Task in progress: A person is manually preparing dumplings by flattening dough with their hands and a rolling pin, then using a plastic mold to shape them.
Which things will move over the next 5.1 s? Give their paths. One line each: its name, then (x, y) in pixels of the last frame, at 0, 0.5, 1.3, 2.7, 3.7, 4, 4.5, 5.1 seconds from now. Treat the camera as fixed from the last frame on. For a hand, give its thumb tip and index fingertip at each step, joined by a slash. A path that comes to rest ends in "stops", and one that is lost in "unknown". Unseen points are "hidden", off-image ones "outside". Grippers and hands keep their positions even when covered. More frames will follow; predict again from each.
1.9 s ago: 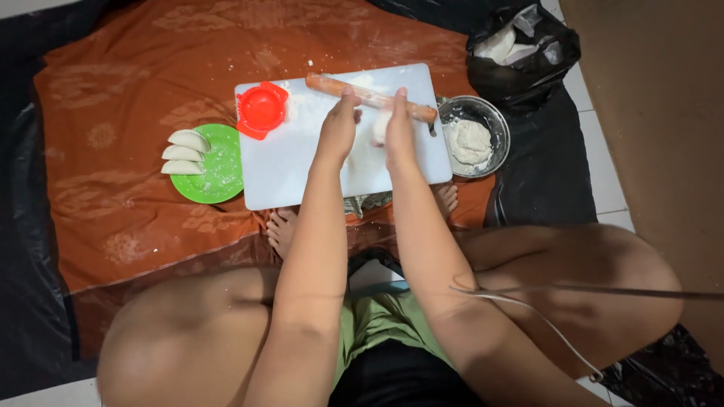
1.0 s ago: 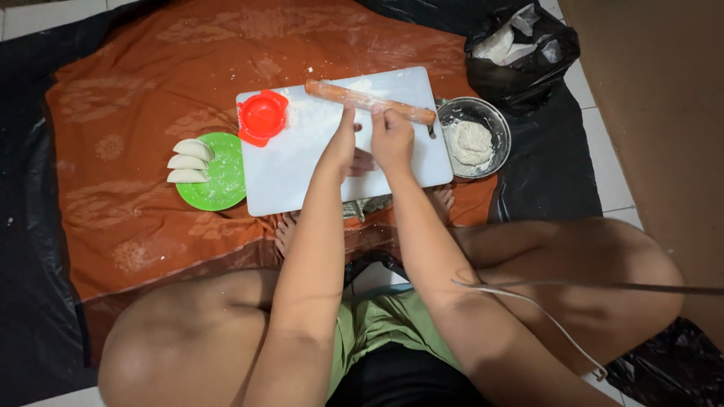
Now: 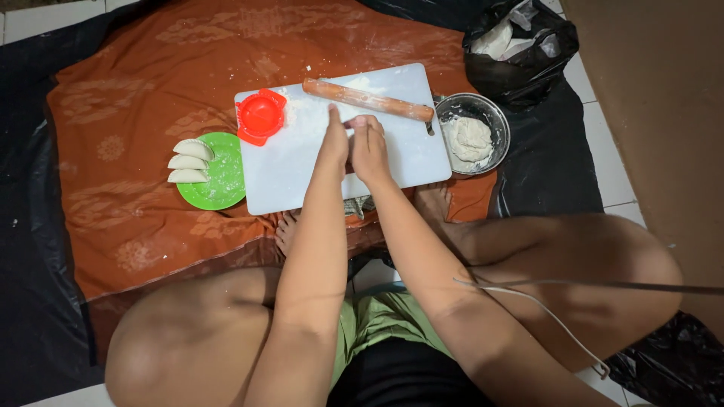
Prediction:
small white dough ball: hidden (381, 140) hidden hidden (394, 154) (326, 153) hidden hidden
left hand: (329, 106)/(350, 121) (356, 112)/(357, 116) (327, 113)/(336, 127) (315, 128)/(328, 141) (351, 137)/(360, 140) (309, 130)/(327, 143) (339, 123)/(347, 132) (356, 143)/(356, 130)
right hand: (363, 120)/(344, 128) (401, 107)/(382, 130) (364, 134)/(346, 143) (355, 134)/(349, 122) (383, 136)/(381, 153) (349, 133)/(339, 129) (372, 135)/(358, 147) (379, 126)/(363, 115)

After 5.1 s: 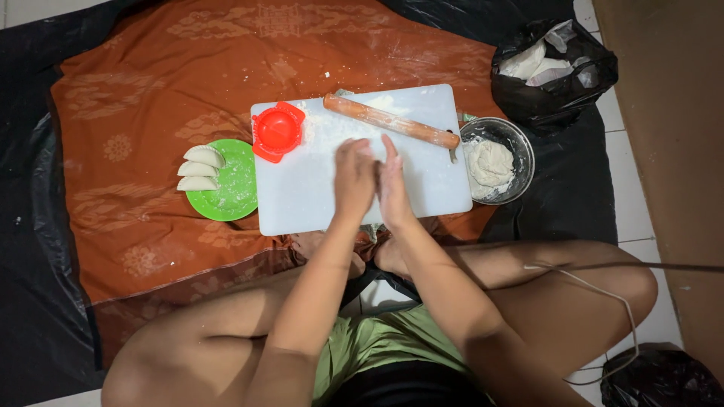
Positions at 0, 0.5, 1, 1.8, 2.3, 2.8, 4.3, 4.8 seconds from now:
small white dough ball: hidden (359, 178) (415, 171) (352, 178) (398, 181) hidden hidden hidden
left hand: (369, 158)/(370, 143) (340, 147)/(357, 163) (341, 136)/(354, 140) (345, 146)/(356, 168) (359, 151)/(369, 159) (342, 159)/(348, 173) (347, 152)/(353, 173) (370, 163)/(378, 174)
right hand: (397, 148)/(377, 128) (379, 173)/(356, 160) (426, 136)/(421, 153) (384, 167)/(358, 155) (394, 152)/(398, 169) (370, 168)/(357, 152) (377, 172)/(357, 163) (389, 162)/(404, 170)

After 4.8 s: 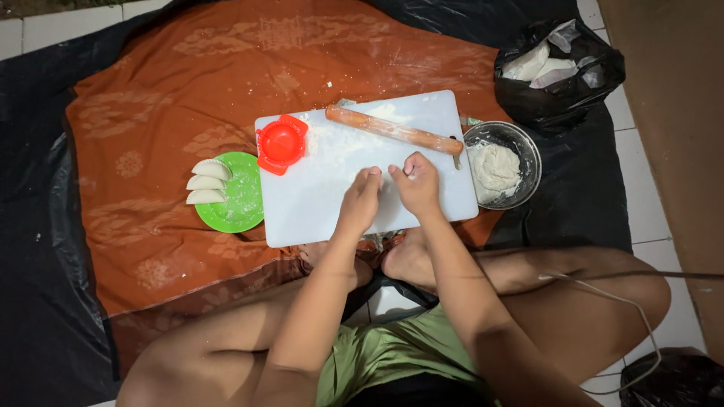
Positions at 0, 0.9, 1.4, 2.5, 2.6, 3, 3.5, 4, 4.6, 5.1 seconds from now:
small white dough ball: hidden hidden (404, 188) (385, 189) (388, 190) (382, 190) (373, 190) (391, 180) (357, 191) (411, 185)
left hand: (375, 167)/(383, 178) (337, 156)/(355, 168) (375, 161)/(385, 162) (359, 158)/(369, 173) (361, 156)/(370, 166) (335, 159)/(342, 162) (346, 151)/(359, 157) (380, 162)/(383, 155) (329, 159)/(366, 178) (369, 163)/(382, 163)
right hand: (394, 164)/(410, 172) (369, 185)/(346, 170) (437, 149)/(410, 162) (384, 166)/(383, 195) (397, 156)/(383, 188) (376, 166)/(354, 155) (392, 180)/(362, 177) (414, 149)/(399, 145) (397, 173)/(368, 166) (424, 154)/(408, 161)

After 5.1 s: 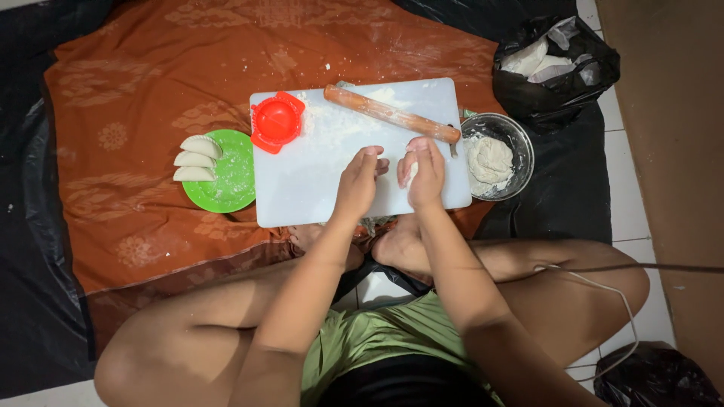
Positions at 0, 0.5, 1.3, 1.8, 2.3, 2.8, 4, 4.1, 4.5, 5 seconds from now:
small white dough ball: (412, 173) (322, 159) (414, 171) (338, 167) (404, 174) hidden (359, 169) (340, 168) (368, 172) (400, 178)
left hand: (371, 147)/(384, 150) (335, 141)/(335, 144) (386, 154)/(382, 149) (353, 148)/(351, 166) (376, 148)/(369, 148) (378, 157)/(376, 150) (368, 163)/(370, 159) (348, 156)/(350, 161) (361, 150)/(367, 169) (380, 157)/(378, 156)
right hand: (427, 141)/(410, 148) (411, 147)/(393, 131) (428, 146)/(418, 149) (405, 162)/(378, 154) (423, 155)/(396, 165) (401, 148)/(387, 141) (403, 151)/(380, 140) (398, 153)/(365, 137) (403, 174)/(364, 161) (399, 152)/(405, 165)

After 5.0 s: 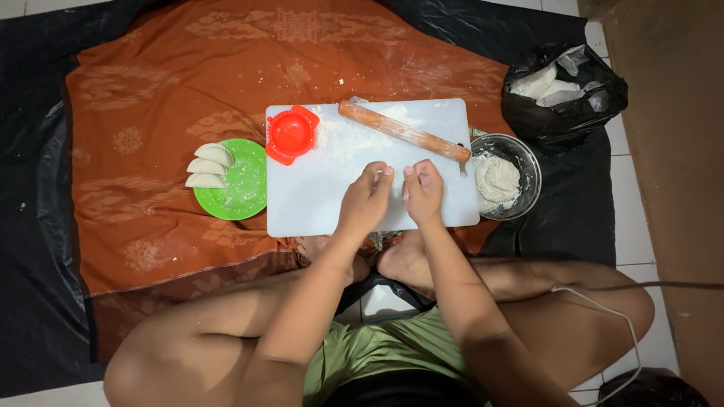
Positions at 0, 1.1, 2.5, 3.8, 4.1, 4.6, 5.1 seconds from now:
small white dough ball: (407, 189) (406, 189) hidden hidden (363, 183) (372, 193) (410, 194)
left hand: (391, 169)/(387, 167) (354, 155)/(380, 160) (323, 147)/(355, 164) (281, 156)/(305, 152) (294, 153)/(309, 151) (306, 157)/(313, 156) (349, 170)/(354, 168)
right hand: (407, 164)/(412, 177) (398, 172)/(397, 185) (390, 165)/(391, 185) (350, 207)/(342, 199) (376, 173)/(372, 161) (374, 193)/(371, 180) (419, 166)/(413, 184)

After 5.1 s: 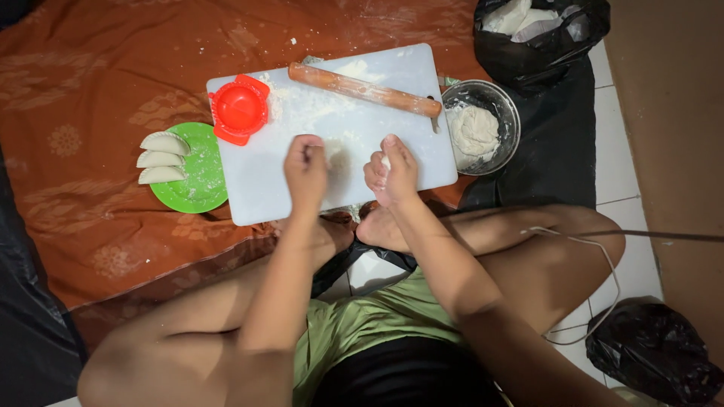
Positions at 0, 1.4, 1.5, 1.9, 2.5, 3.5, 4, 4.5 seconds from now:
small white dough ball: (386, 165) (385, 177) (387, 177) (366, 154) (349, 171) (332, 171) (345, 164) (358, 156)
left hand: (317, 147)/(323, 144) (356, 145)/(371, 153) (356, 150)/(358, 151) (373, 154)/(363, 136) (328, 142)/(343, 154) (315, 145)/(333, 157) (345, 140)/(350, 136) (358, 150)/(359, 135)
right hand: (392, 134)/(388, 154) (411, 153)/(384, 162) (411, 146)/(393, 159) (403, 145)/(371, 138) (380, 162)/(344, 151) (377, 154)/(357, 146) (374, 154)/(364, 170) (383, 141)/(369, 137)

